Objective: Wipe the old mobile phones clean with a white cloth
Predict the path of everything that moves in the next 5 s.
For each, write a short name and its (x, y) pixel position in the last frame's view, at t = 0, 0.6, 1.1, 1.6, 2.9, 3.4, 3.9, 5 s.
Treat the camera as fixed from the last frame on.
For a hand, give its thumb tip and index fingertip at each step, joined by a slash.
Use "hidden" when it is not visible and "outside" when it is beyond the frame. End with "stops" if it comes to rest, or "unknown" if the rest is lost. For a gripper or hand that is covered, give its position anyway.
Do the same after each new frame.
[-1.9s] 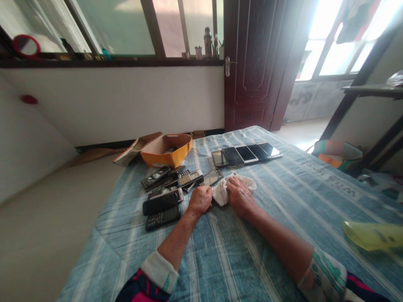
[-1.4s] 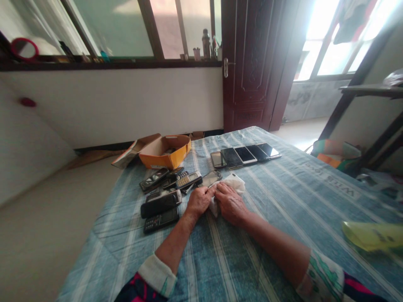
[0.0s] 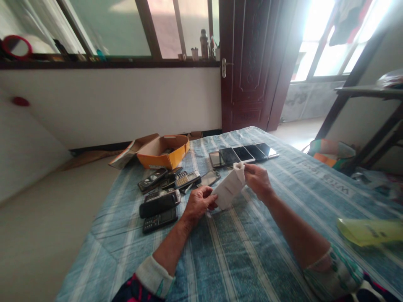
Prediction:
white cloth: (240, 171) (217, 181) (237, 171) (228, 186) (220, 199) (221, 196) (237, 185) (224, 196)
white smartphone: (228, 189) (224, 196) (222, 189) (215, 187) (219, 203) (218, 202) (221, 199) (218, 199)
left hand: (219, 196)/(216, 196) (223, 198)/(218, 204) (219, 194)/(220, 195) (222, 197)/(220, 197) (214, 202)/(214, 206) (214, 203)/(214, 207) (215, 202)/(214, 208) (215, 203)/(211, 211)
right hand: (240, 170)/(236, 168) (227, 178)/(219, 174) (233, 173)/(229, 170) (229, 185)/(228, 189) (219, 199)/(215, 198) (223, 197)/(218, 192) (233, 186)/(230, 187) (222, 193)/(221, 196)

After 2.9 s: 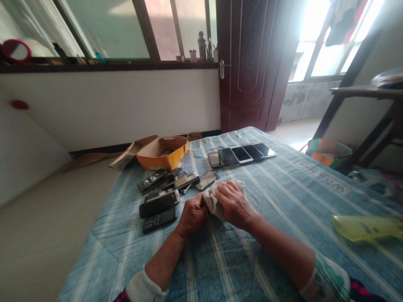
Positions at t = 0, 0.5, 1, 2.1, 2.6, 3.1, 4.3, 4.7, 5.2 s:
white cloth: (218, 199) (219, 196) (234, 185) (222, 196) (219, 196) (234, 184) (234, 184) (242, 179) (242, 172)
white smartphone: (217, 202) (216, 201) (219, 198) (216, 199) (217, 201) (222, 196) (222, 196) (225, 194) (227, 191)
right hand: (217, 198)/(214, 197) (221, 196)/(216, 192) (231, 186)/(228, 187) (220, 192)/(219, 195) (215, 197)/(214, 198) (233, 180)/(234, 183) (233, 181)/(232, 186) (238, 176)/(233, 178) (239, 174)/(234, 171)

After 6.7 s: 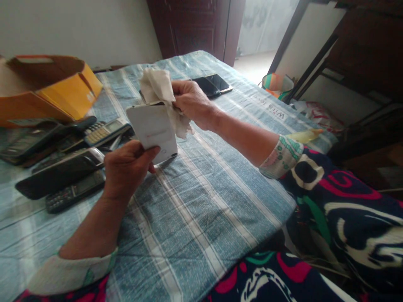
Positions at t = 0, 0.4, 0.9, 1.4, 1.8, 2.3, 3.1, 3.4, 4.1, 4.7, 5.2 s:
white cloth: (170, 132) (174, 139) (166, 144) (169, 149) (176, 144) (182, 141) (188, 129) (171, 137) (177, 135) (134, 148) (161, 154)
white smartphone: (154, 133) (149, 134) (141, 129) (142, 134) (149, 138) (168, 149) (165, 148) (154, 152) (161, 152) (173, 145) (167, 149)
left hand: (156, 150)/(154, 157) (157, 151)/(155, 153) (155, 149)/(155, 151) (155, 149)/(155, 151) (153, 147)/(153, 149) (154, 152)/(151, 148) (152, 151)/(153, 156) (151, 152)/(154, 158) (151, 153)/(153, 160) (148, 159)/(154, 158) (151, 155)/(154, 161)

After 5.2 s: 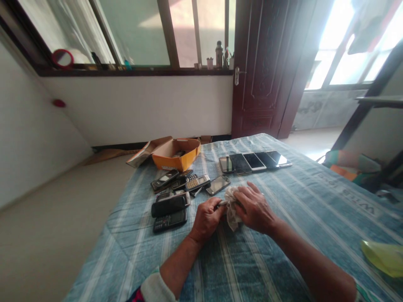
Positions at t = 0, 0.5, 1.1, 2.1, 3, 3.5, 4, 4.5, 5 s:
white cloth: (233, 207) (244, 208) (234, 211) (254, 205) (224, 205) (232, 209) (229, 209) (239, 210) (234, 213)
left hand: (227, 206)/(226, 211) (227, 204)/(226, 211) (226, 205)/(226, 210) (227, 204)/(226, 211) (223, 206)/(224, 211) (225, 205)/(224, 213) (224, 207)/(222, 214) (227, 206)/(228, 208) (227, 209)/(232, 200)
right hand: (235, 202)/(232, 201) (241, 198)/(237, 201) (233, 201)/(229, 204) (249, 196)/(246, 200) (225, 197)/(221, 200) (236, 200)/(231, 201) (231, 201)/(231, 207) (240, 200)/(241, 207) (236, 202)/(236, 209)

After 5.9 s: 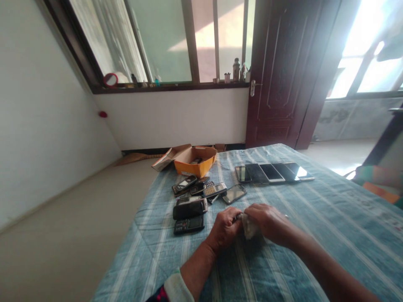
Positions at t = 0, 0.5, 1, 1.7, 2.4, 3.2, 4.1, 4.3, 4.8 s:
white cloth: (249, 226) (248, 227) (259, 223) (262, 225) (270, 224) (249, 227) (253, 232) (252, 232) (266, 231)
white smartphone: (258, 219) (262, 220) (253, 218) (253, 219) (258, 222) (267, 223) (268, 225) (269, 225) (255, 221)
left hand: (244, 220)/(246, 221) (243, 220)/(244, 223) (245, 218)/(245, 222) (245, 219)/(245, 223) (247, 221)/(245, 227) (246, 221)/(245, 226) (249, 227)/(251, 221) stops
right hand: (254, 217)/(250, 224) (249, 219)/(247, 225) (265, 210)/(262, 220) (270, 214)/(264, 217) (277, 216)/(272, 217) (254, 217)/(249, 219) (258, 217)/(254, 227) (256, 219)/(255, 228) (266, 213)/(267, 226)

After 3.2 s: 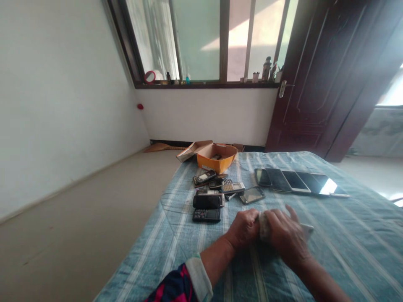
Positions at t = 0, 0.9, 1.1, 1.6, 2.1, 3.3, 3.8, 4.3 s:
white cloth: (266, 227) (270, 234) (268, 233) (284, 236) (279, 235) (272, 238) (292, 242) (280, 240)
white smartphone: (286, 229) (287, 231) (288, 231) (272, 224) (270, 223) (291, 233) (273, 227) (266, 223)
left hand: (262, 221)/(261, 226) (266, 228)/(268, 223) (267, 228)/(269, 224) (267, 227)/(267, 219) (266, 226)/(268, 219) (267, 226)/(268, 228) (269, 226)/(266, 217) (268, 228)/(269, 227)
right hand: (273, 219)/(267, 221) (277, 220)/(271, 229) (274, 222)/(271, 231) (286, 219)/(285, 232) (282, 219)/(279, 231) (274, 225)/(265, 228) (288, 225)/(283, 232) (281, 227)/(274, 232)

